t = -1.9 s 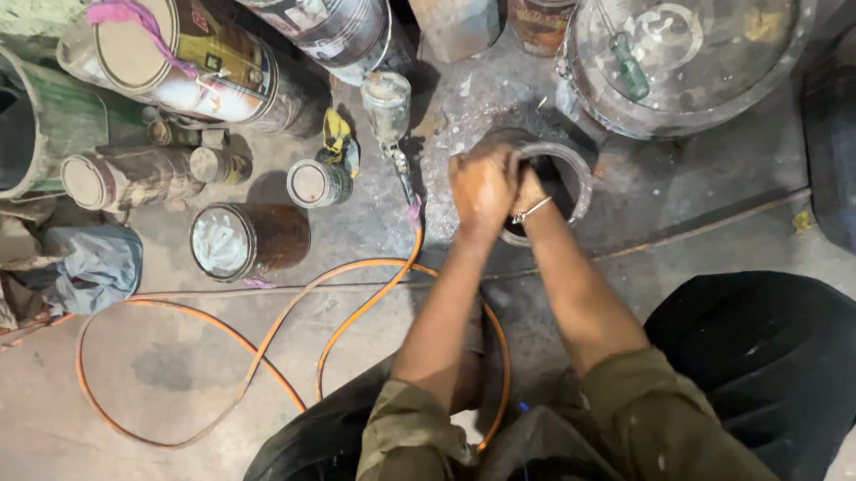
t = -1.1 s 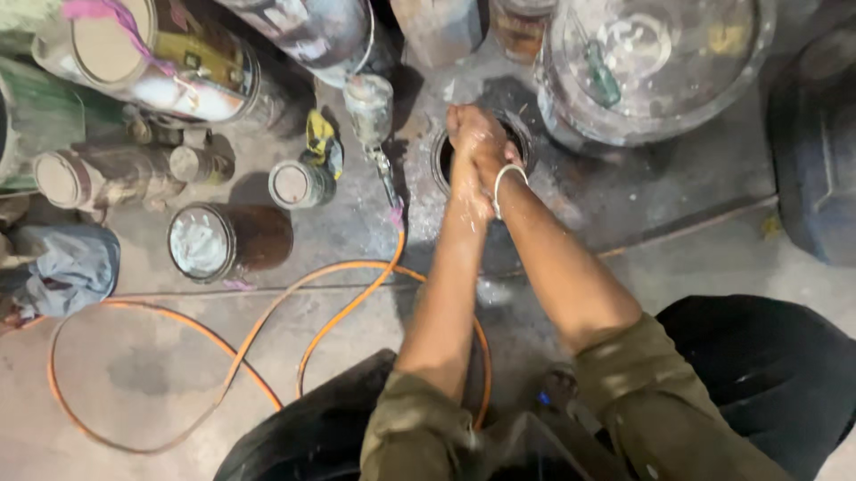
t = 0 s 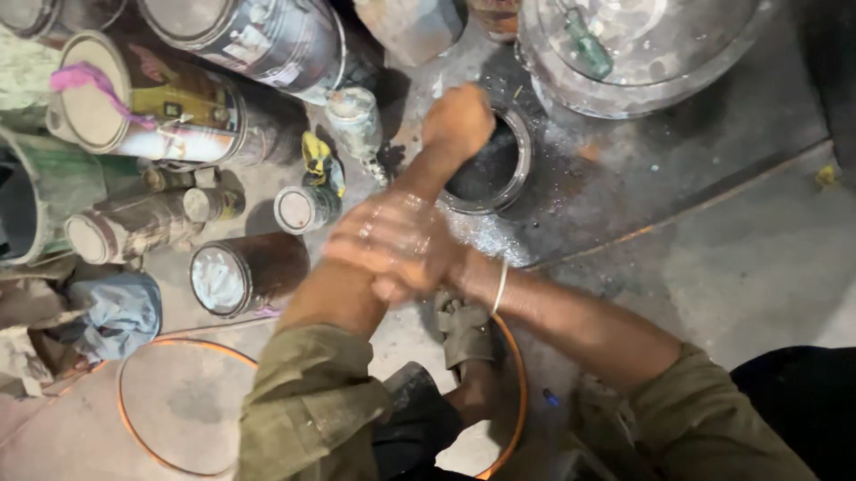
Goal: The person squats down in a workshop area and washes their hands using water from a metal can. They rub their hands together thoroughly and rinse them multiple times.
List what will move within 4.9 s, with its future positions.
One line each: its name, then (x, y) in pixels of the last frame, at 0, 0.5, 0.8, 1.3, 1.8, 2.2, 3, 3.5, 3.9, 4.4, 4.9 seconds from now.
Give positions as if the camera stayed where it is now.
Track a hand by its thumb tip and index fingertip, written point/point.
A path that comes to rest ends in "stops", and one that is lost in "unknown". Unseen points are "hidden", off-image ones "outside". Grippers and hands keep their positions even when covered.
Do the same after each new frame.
open metal can of water: (481, 160) (481, 160) (481, 160) (481, 160) (481, 160) (481, 160) (487, 172) (446, 166) stops
left hand: (479, 118)/(480, 120) (428, 107)/(467, 103) (492, 167)/(479, 155) (526, 245)/(527, 200) (525, 253)/(517, 209) (440, 141)/(439, 112) (448, 125)/(453, 122) (412, 105)/(489, 98) (498, 115)/(500, 124) (464, 161)/(466, 142) (516, 271)/(499, 212)
right hand: (373, 246)/(341, 224) (409, 46)/(406, 58) (401, 68)/(409, 64) (415, 83)/(416, 77) (393, 151)/(395, 146) (422, 137)/(428, 130) (464, 136)/(457, 143) (455, 47)/(454, 70) (407, 177)/(401, 186) (417, 128)/(405, 142) (450, 50)/(426, 65)

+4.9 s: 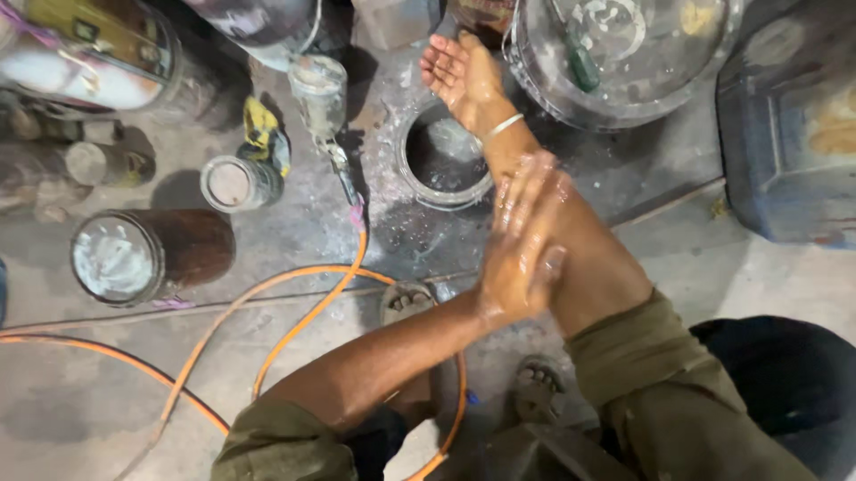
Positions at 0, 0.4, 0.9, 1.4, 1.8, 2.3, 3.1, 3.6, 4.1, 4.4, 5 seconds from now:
left hand: (561, 240)/(553, 180) (532, 191)/(526, 160) (471, 127)/(468, 102) (471, 119)/(468, 146) (539, 164)/(521, 157) (552, 117)/(545, 102) (521, 114)/(544, 134) (524, 111)/(530, 125) (532, 124)/(529, 114) (492, 87)/(511, 123) (528, 100)/(542, 103)
right hand: (463, 36)/(435, 46) (406, 132)/(411, 124) (444, 165)/(429, 137) (469, 186)/(440, 177) (500, 211)/(496, 198) (510, 142)/(507, 111) (504, 196)/(484, 151) (493, 189)/(476, 149) (482, 93)/(596, 25) (480, 96)/(614, 35) (504, 91)/(625, 26)

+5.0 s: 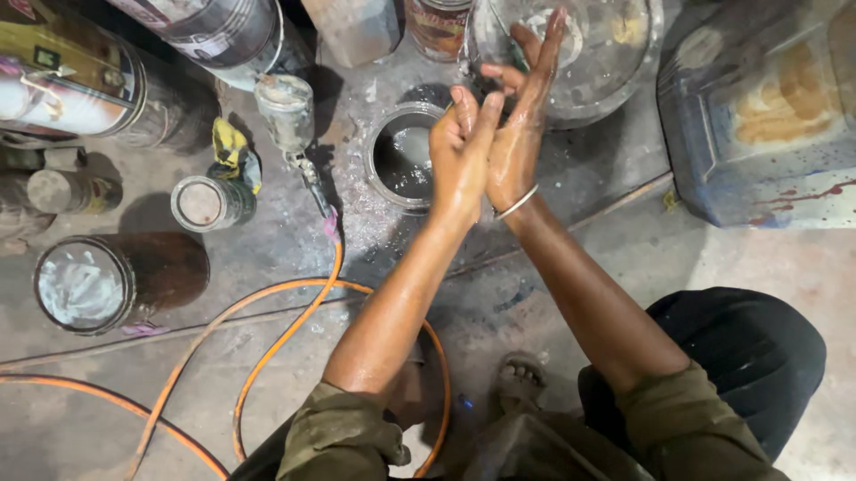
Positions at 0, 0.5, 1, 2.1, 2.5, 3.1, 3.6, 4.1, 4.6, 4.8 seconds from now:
open metal can of water: (411, 156) (411, 156) (411, 156) (411, 156) (411, 156) (411, 156) (429, 159) (472, 182) (412, 155) (412, 155)
left hand: (488, 97)/(501, 102) (495, 123)/(493, 108) (475, 108)/(458, 63) (509, 87)/(464, 33) (465, 49)/(466, 72) (405, 117)/(425, 98) (396, 109)/(387, 114) (460, 165)/(457, 155) (435, 107)/(459, 107) (437, 106)/(458, 99)
right hand: (465, 89)/(566, 26) (454, 99)/(471, 61) (452, 123)/(444, 62) (415, 150)/(399, 114) (415, 152)/(409, 136) (446, 85)/(415, 59) (445, 140)/(429, 139) (440, 149)/(428, 152) (457, 89)/(458, 101) (451, 50)/(446, 62)

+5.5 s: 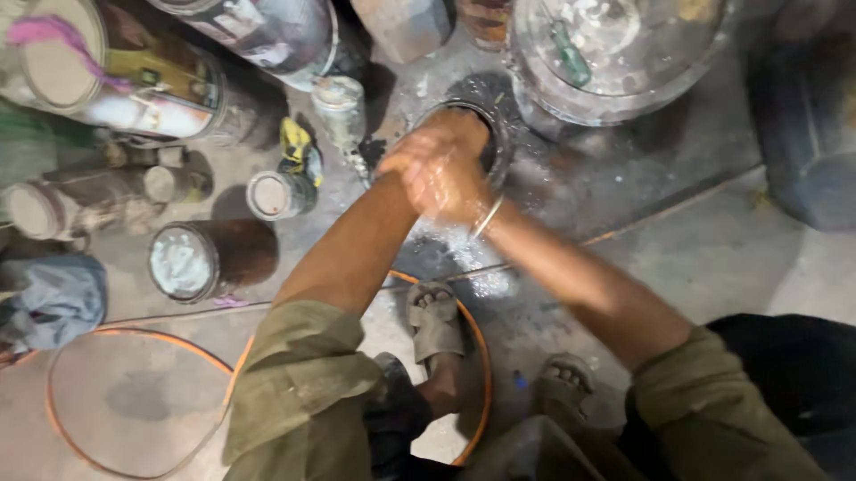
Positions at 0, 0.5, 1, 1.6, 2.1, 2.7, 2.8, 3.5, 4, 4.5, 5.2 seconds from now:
open metal can of water: (465, 147) (465, 147) (465, 147) (465, 147) (465, 147) (465, 147) (465, 147) (465, 147) (456, 160) (477, 177) (435, 159)
left hand: (468, 144)/(464, 145) (467, 112)/(455, 105) (453, 120)/(453, 110) (379, 129)/(425, 111) (409, 119)/(453, 100) (422, 112)/(419, 77) (438, 135)/(417, 82) (504, 118)/(479, 89) (421, 114)/(421, 112) (447, 137)/(445, 136) (424, 118)/(480, 107)
right hand: (403, 180)/(385, 172) (455, 117)/(443, 106) (453, 92)/(448, 123) (449, 117)/(411, 102) (410, 145)/(404, 128) (411, 144)/(390, 94) (408, 141)/(381, 94) (442, 181)/(421, 160) (433, 188)/(410, 149) (462, 169)/(462, 159) (475, 97)/(477, 110)

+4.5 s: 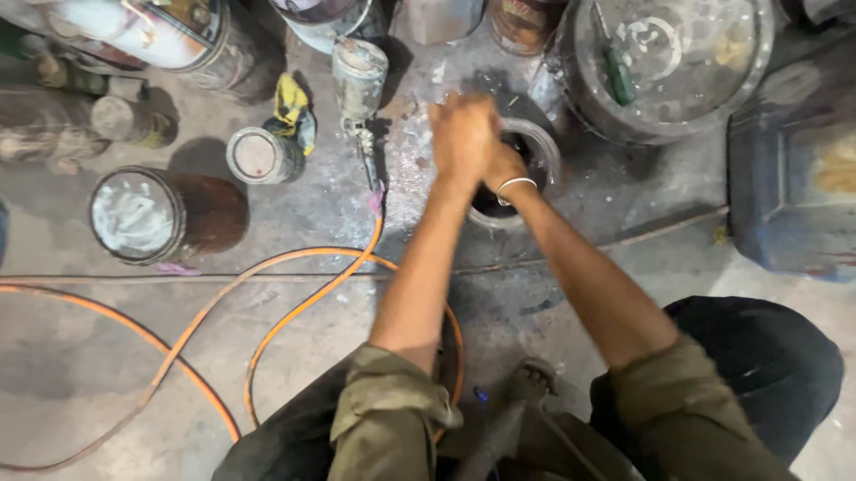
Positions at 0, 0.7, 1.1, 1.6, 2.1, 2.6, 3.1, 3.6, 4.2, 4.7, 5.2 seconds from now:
open metal can of water: (508, 167) (482, 137) stops
left hand: (490, 121)/(488, 119) (484, 94)/(540, 96) (486, 90)/(510, 98) (492, 99)/(489, 104) unknown
right hand: (477, 159)/(477, 150) (530, 87)/(532, 99) (493, 73)/(480, 98) (494, 84)/(485, 101) (500, 88)/(503, 82) (456, 130)/(458, 125) (474, 141)/(463, 120) (447, 130)/(448, 129) outside outside outside

